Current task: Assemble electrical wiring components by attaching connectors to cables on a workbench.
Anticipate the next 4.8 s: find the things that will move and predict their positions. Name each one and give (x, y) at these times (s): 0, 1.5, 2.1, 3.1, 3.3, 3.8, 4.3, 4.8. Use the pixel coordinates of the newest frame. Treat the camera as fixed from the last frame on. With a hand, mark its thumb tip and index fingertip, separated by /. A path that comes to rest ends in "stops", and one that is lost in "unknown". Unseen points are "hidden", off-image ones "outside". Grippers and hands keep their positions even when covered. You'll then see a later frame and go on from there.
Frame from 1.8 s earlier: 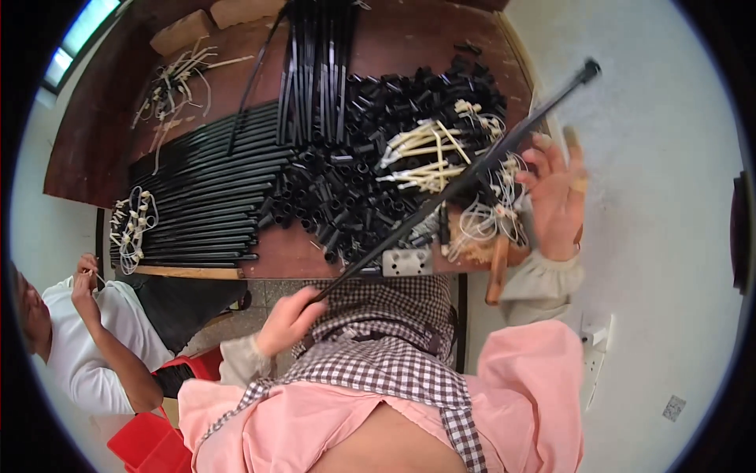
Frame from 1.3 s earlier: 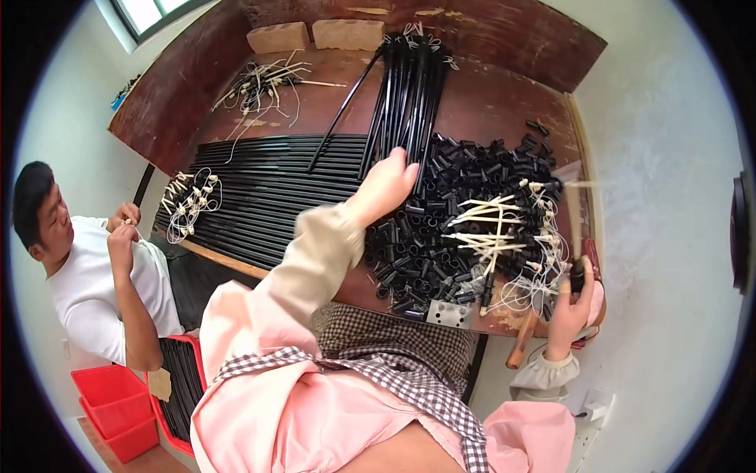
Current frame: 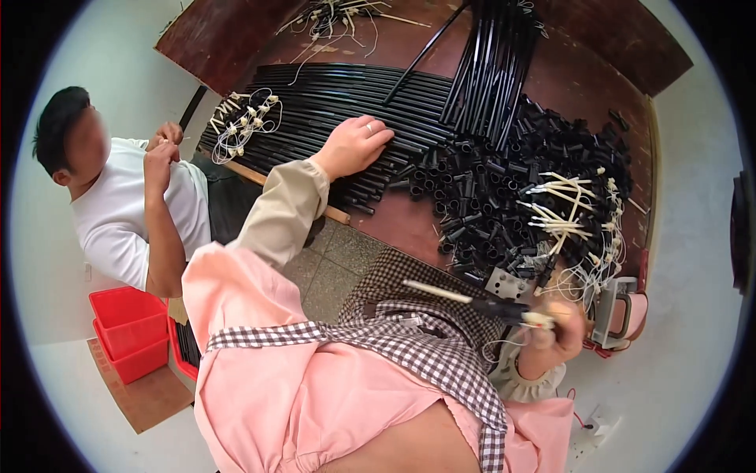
long black tube: (325, 128) (391, 276) (361, 291) (399, 273) (401, 266) (409, 265) (406, 263) (417, 272)
cream rod with black connector and white cord: (496, 307) (429, 246) (455, 277) hidden hidden hidden hidden hidden
short black plastic sleeve: hidden hidden (469, 260) (503, 286) (505, 275) (515, 271) stops
left hand: (382, 145)/(388, 133) (398, 286)/(402, 270) (391, 295)/(394, 279) (455, 289)/(443, 282) (461, 277)/(447, 270) (472, 275)/(461, 269) stops
right hand: (524, 330)/(544, 308) (435, 237)/(427, 240) (454, 271)/(451, 253) (535, 261)/(539, 254) (539, 262)/(545, 257) (545, 265)/(549, 263) (526, 279)/(528, 268) (562, 314)/(586, 301)

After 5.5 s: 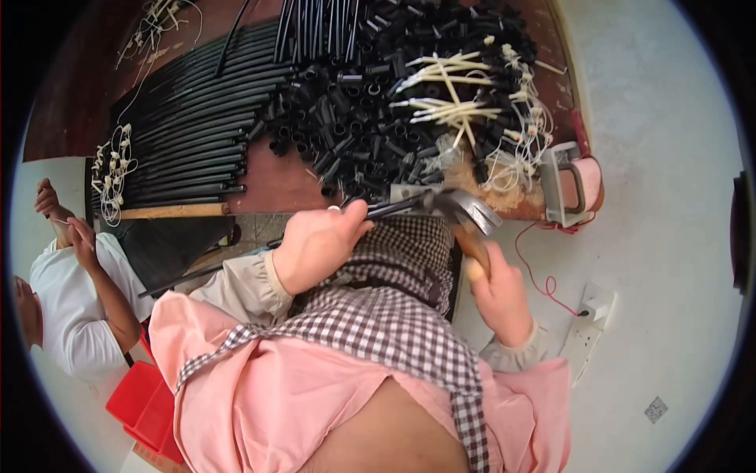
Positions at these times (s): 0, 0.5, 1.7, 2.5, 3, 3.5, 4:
long black tube: (283, 242) (333, 286) hidden hidden hidden hidden hidden
long black tube: hidden hidden hidden (153, 142) (148, 167) (164, 184) (287, 274)
cream rod with black connector and white cord: hidden hidden (336, 201) (335, 347) (509, 208) (537, 258) (446, 254)
claw hammer with wooden handle: (470, 234) (511, 224) (513, 262) stops
short black plastic sleeve: (419, 202) (466, 260) hidden hidden hidden hidden hidden
left hand: (368, 226)/(351, 222) (390, 277)/(403, 246) (349, 144)/(378, 158) (206, 125)/(203, 110) (219, 162)/(219, 129) (273, 197)/(292, 158) (380, 280)/(408, 227)
right hand: (481, 273)/(484, 246) (494, 229)/(526, 202) (369, 273)/(341, 273) (397, 348)/(390, 330) (621, 293)/(617, 253) (636, 353)/(626, 309) (494, 258)/(495, 243)

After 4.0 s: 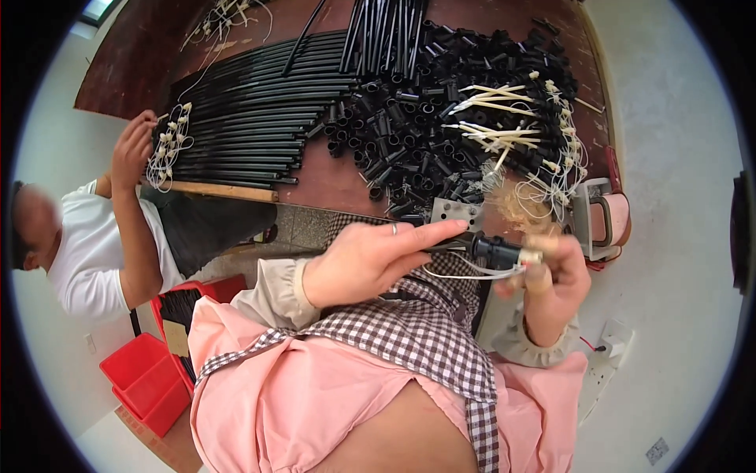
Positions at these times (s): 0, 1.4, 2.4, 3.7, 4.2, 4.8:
long black tube: (343, 254) (348, 266) (367, 277) (337, 262) (325, 266) (346, 255)
cream rod with black connector and white cord: (490, 251) (406, 190) (489, 226) (453, 234) (451, 230) hidden
short black plastic sleeve: hidden hidden hidden hidden (500, 197) (467, 229)
left hand: (426, 272)/(459, 224) (402, 194)/(417, 214) (424, 259)/(435, 259) (388, 264)/(377, 257) (388, 257)/(377, 250) (406, 251)/(389, 247)
right hand: (532, 256)/(532, 245) (323, 306)/(316, 290) (499, 243)/(498, 213) (504, 212)/(504, 196) (489, 210)/(496, 189) (500, 199)/(504, 194)

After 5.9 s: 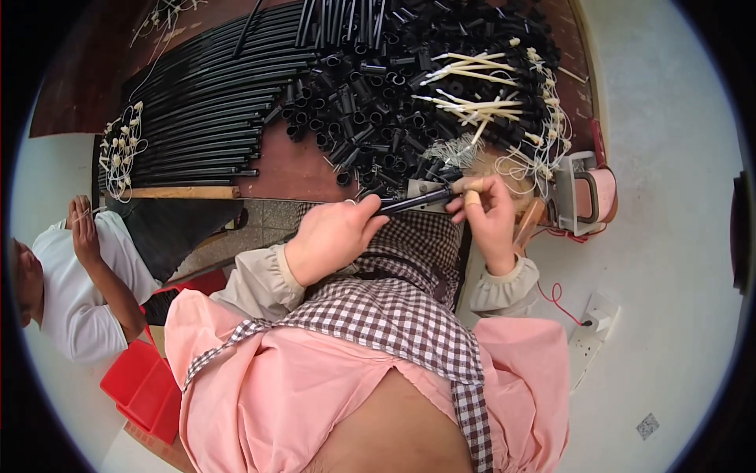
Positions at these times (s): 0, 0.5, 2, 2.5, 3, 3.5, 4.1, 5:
long black tube: (295, 239) (286, 247) (282, 229) (297, 251) (389, 128) outside hidden hidden
cream rod with black connector and white cord: hidden hidden hidden hidden (505, 114) (474, 132) (363, 255) (422, 233)
claw hammer with wooden handle: (528, 225) (528, 225) (521, 256) (482, 224) (456, 245) stops
short black plastic sleeve: (438, 195) (425, 203) (419, 197) (440, 221) outside hidden hidden hidden
left hand: (382, 221)/(366, 217) (372, 229)/(355, 226) (361, 216)/(343, 212) (369, 247)/(367, 229) (291, 259)/(294, 255) (333, 7)/outside (382, 267)/(388, 254) (237, 106)/(231, 91)
right hand: (467, 191)/(470, 189) (449, 206)/(443, 196) (504, 268)/(525, 238) (486, 235)/(481, 224) (516, 107)/(522, 87) (455, 214)/(453, 201) (428, 184)/(409, 151) (555, 265)/(554, 219)

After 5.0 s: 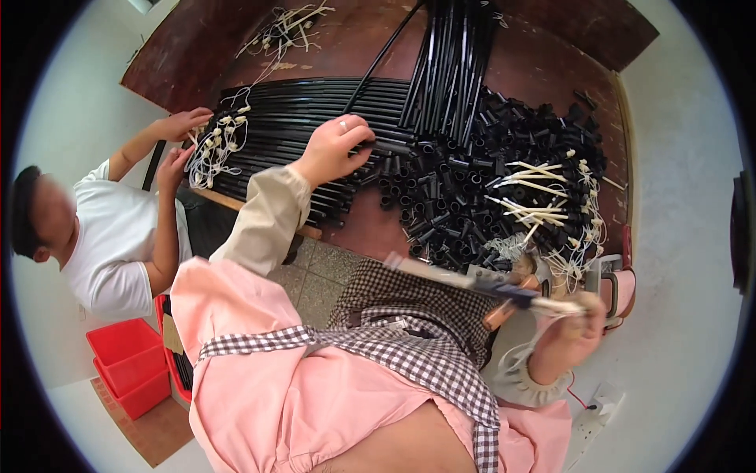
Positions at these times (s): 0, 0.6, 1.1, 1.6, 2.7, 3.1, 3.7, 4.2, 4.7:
long black tube: (313, 128) (341, 170) (347, 196) (357, 209) (396, 293) (391, 310) (392, 306) (373, 295) (348, 313)
cream rod with black connector and white cord: (496, 287) (560, 289) (571, 322) (584, 316) (509, 288) (512, 296) (507, 287) (458, 309) (478, 294)
left hand: (372, 153)/(372, 140) (410, 221)/(429, 197) (423, 250)/(435, 228) (430, 264)/(444, 243) (450, 303)/(477, 272) (449, 312)/(475, 285) (447, 308)/(473, 277) (427, 311)/(446, 290) (398, 327)/(413, 313)
right hand: (576, 318)/(579, 292) (638, 351)/(645, 322) (640, 361)/(645, 334) (643, 361)/(647, 340) (542, 284)/(536, 277) (541, 292)/(537, 285) (534, 280)/(526, 277) (471, 303)/(472, 296) (468, 296)/(470, 279)

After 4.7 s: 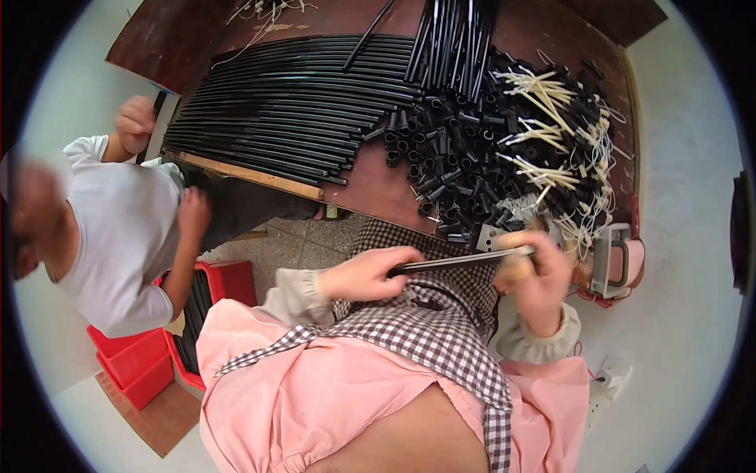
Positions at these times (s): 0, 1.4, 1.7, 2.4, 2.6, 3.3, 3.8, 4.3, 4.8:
long black tube: (360, 278) (399, 283) (369, 314) (433, 263) (435, 265) (408, 247) (374, 244) (392, 228) (415, 235)
short black plastic sleeve: hidden (509, 267) (453, 304) (478, 277) (478, 277) (484, 297) (462, 248) (501, 226) (519, 225)
left hand: (416, 292)/(432, 277) (443, 289)/(434, 278) (409, 318)/(405, 306) (445, 274)/(437, 266) (447, 276)/(436, 268) (441, 277)/(434, 267) (415, 252)/(408, 249) (449, 233)/(437, 226) (470, 238)/(459, 232)
right hand: (499, 255)/(500, 236) (495, 256)/(502, 267) (444, 293)/(448, 294) (556, 386)/(568, 394) (572, 396)/(582, 409) (584, 444)/(594, 454) (534, 212)/(537, 206) (544, 209)/(548, 206) (531, 229)/(531, 223)

